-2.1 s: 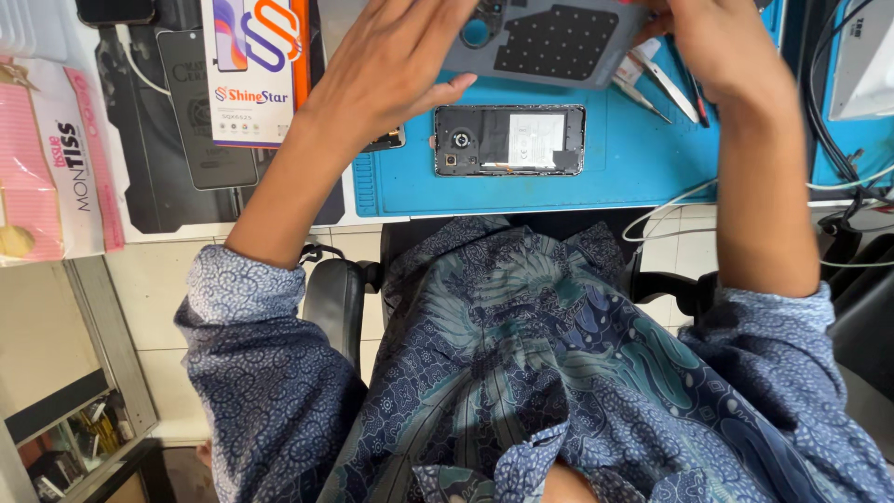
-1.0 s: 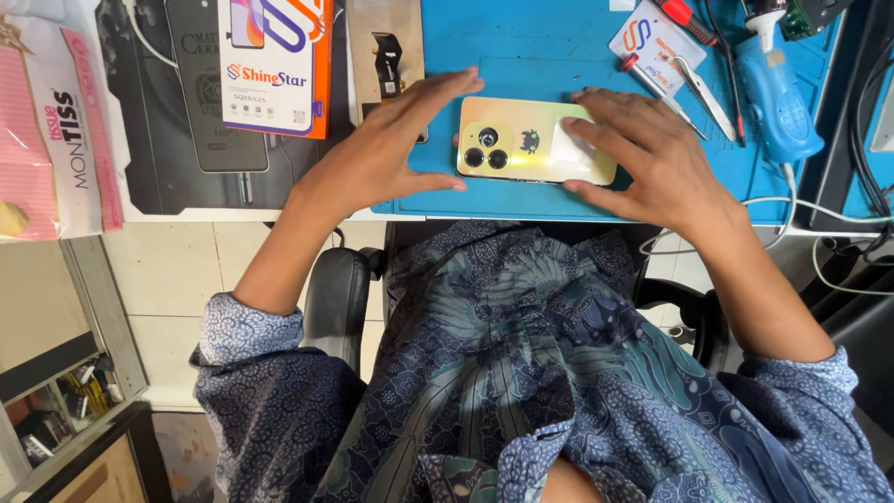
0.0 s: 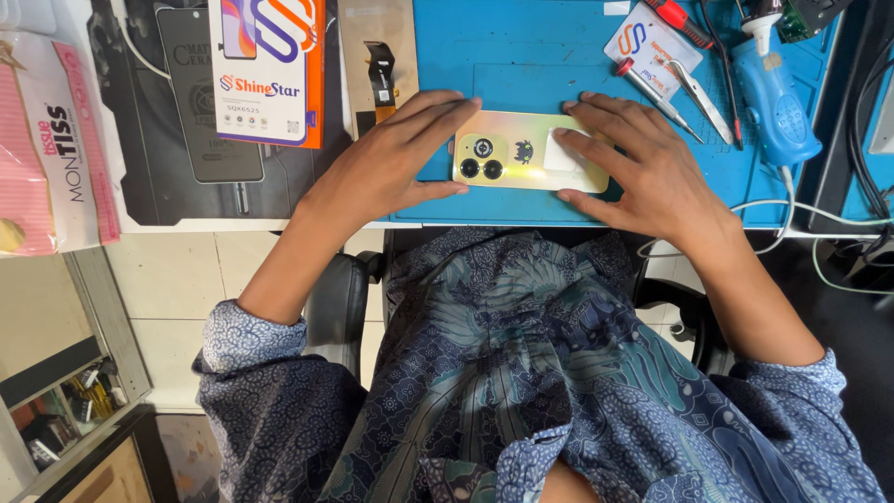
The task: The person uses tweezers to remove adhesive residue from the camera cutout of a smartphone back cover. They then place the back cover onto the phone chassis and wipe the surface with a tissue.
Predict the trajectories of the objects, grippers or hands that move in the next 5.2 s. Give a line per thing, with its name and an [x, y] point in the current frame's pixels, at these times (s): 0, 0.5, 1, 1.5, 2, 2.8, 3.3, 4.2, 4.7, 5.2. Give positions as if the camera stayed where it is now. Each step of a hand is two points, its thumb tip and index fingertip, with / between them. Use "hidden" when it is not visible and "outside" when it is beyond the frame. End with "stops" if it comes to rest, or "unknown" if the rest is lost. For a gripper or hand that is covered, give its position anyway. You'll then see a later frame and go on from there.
yellow phone back cover: [531, 151] [528, 153] [530, 156] [558, 153] [598, 155] [630, 150] [629, 154] [640, 132] [636, 142] [629, 130]
left hand: [462, 194]/[476, 103] [467, 160]/[457, 110] [466, 153]/[454, 115] [513, 112]/[524, 33] [571, 84]/outside [585, 95]/[606, 44] [585, 82]/[606, 39] [588, 87]/[601, 1] [588, 105]/[596, 15] [589, 85]/[599, 9]
right hand: [565, 193]/[562, 136] [563, 194]/[555, 135] [560, 198]/[560, 138] [580, 175]/[583, 110] [594, 141]/[587, 109] [645, 127]/[645, 91] [709, 63]/[690, 54] [662, 95]/[670, 31] [640, 118]/[655, 61] [621, 104]/[645, 46]

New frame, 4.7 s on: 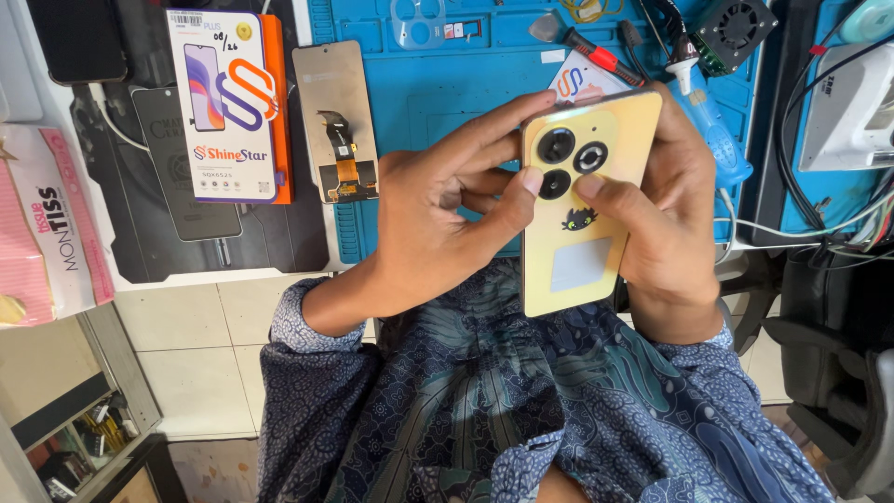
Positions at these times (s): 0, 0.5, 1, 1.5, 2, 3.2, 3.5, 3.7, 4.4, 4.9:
yellow phone back cover: [583, 205] [578, 189] [572, 189] [564, 166] [567, 119] [553, 48] [543, 40] [540, 37] [538, 35] [535, 70]
left hand: [533, 175]/[531, 98] [535, 152]/[535, 86] [531, 154]/[530, 90] [520, 112]/[516, 48] [516, 120]/[526, 103] [516, 114]/[496, 23] [530, 160]/[478, 30] [534, 149]/[467, 32] [521, 146]/[468, 18] [508, 126]/[495, 82]
right hand: [587, 179]/[596, 124] [570, 162]/[588, 106] [571, 172]/[584, 97] [587, 140]/[582, 79] [604, 90]/[591, 55] [584, 142]/[607, 49] [580, 120]/[599, 64] [555, 141]/[595, 67] [560, 137]/[585, 73] [566, 141]/[596, 60]

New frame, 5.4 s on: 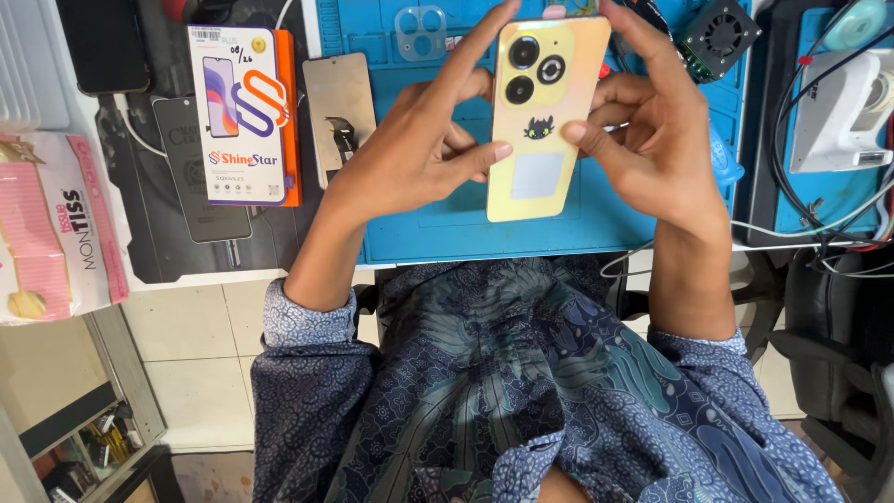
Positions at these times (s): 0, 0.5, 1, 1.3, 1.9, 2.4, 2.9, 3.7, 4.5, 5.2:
yellow phone back cover: [542, 122] [530, 142] [541, 148] [534, 165] [534, 157] [485, 177] [486, 161] [507, 146] [509, 172] [514, 181]
left hand: [500, 148]/[490, 9] [494, 81]/[502, 47] [518, 78]/[500, 81] [518, 81]/[498, 88] [501, 104]/[510, 54] [469, 141]/[461, 100] [473, 126]/[462, 87] [483, 135]/[465, 78] [481, 126]/[469, 121] [491, 126]/[480, 121]
right hand: [567, 126]/[617, 22] [583, 94]/[608, 55] [582, 73]/[605, 74] [566, 78]/[585, 87] [558, 90]/[567, 54] [492, 151]/[499, 68] [488, 144]/[517, 52] [505, 126]/[544, 37] [516, 129]/[526, 63] [548, 90]/[535, 81]

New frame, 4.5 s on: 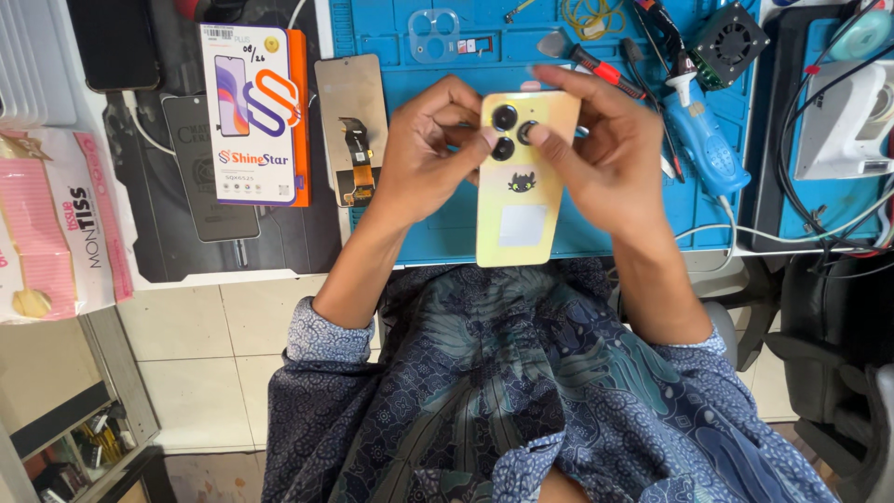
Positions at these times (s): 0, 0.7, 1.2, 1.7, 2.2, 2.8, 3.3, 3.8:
yellow phone back cover: [524, 177] [530, 187] [531, 185] [523, 162] [530, 156] [491, 156] [489, 159] [498, 169]
left hand: [497, 131]/[485, 126] [508, 132]/[498, 127] [506, 135]/[495, 131] [482, 102]/[481, 108] [486, 108]/[487, 110] [442, 100]/[478, 78] [491, 131]/[478, 78] [514, 165]/[489, 91]
right hand: [532, 135]/[545, 70] [568, 98]/[554, 88] [558, 97]/[553, 93] [521, 136]/[551, 34] [526, 130]/[561, 27] [601, 58]/[597, 85] [580, 55]/[579, 62] outside

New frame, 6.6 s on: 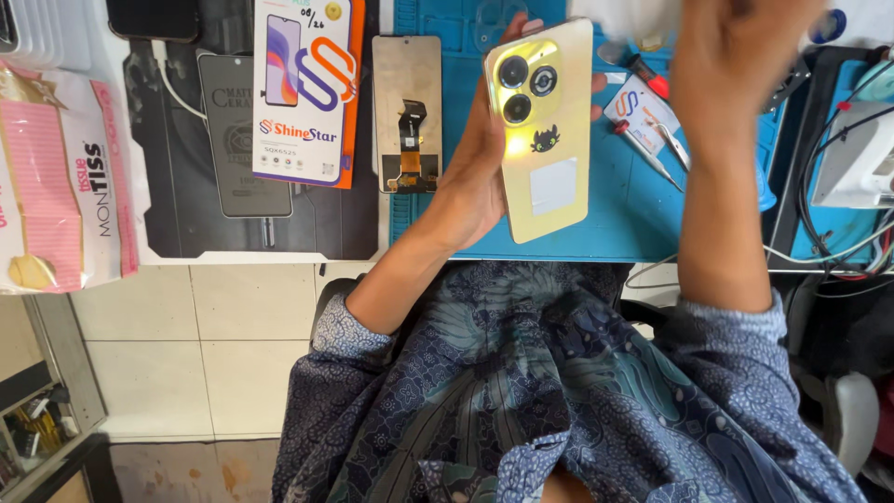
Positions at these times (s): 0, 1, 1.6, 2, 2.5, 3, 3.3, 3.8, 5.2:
yellow phone back cover: [543, 133] [536, 150] [539, 160] [543, 156] [540, 159] [542, 155] [545, 153] [548, 163] [564, 176]
crumpled white tissue: hidden [571, 135] [587, 148] [610, 144] [633, 119] [658, 92] [675, 74] [580, 147] [622, 140]
left hand: [506, 127]/[520, 38] [465, 124]/[522, 53] [469, 126]/[528, 58] [475, 120]/[532, 65] [476, 116]/[531, 51] [483, 108]/[539, 54] [481, 108]/[535, 54] [483, 116]/[537, 65] [508, 127]/[566, 75]

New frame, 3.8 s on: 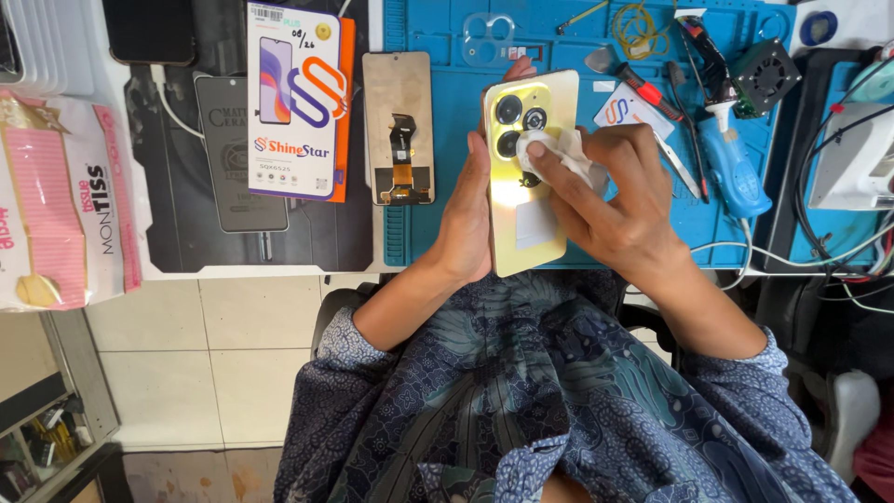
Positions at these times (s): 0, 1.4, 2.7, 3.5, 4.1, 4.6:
yellow phone back cover: [531, 173] [548, 185] [555, 205] [547, 187] [540, 185] [506, 148]
crumpled white tissue: [563, 156] [604, 149] [603, 126] [566, 197] [562, 183] [688, 40]
left hand: [463, 130]/[518, 78] [489, 140]/[548, 87] [518, 154]/[571, 143] [472, 147]/[548, 92] [472, 131]/[540, 83] [445, 105]/[494, 53]
right hand: [557, 179]/[533, 146] [599, 167]/[575, 137] [593, 156]/[567, 119] [562, 215]/[546, 175] [560, 207]/[544, 164] [698, 63]/[705, 18]

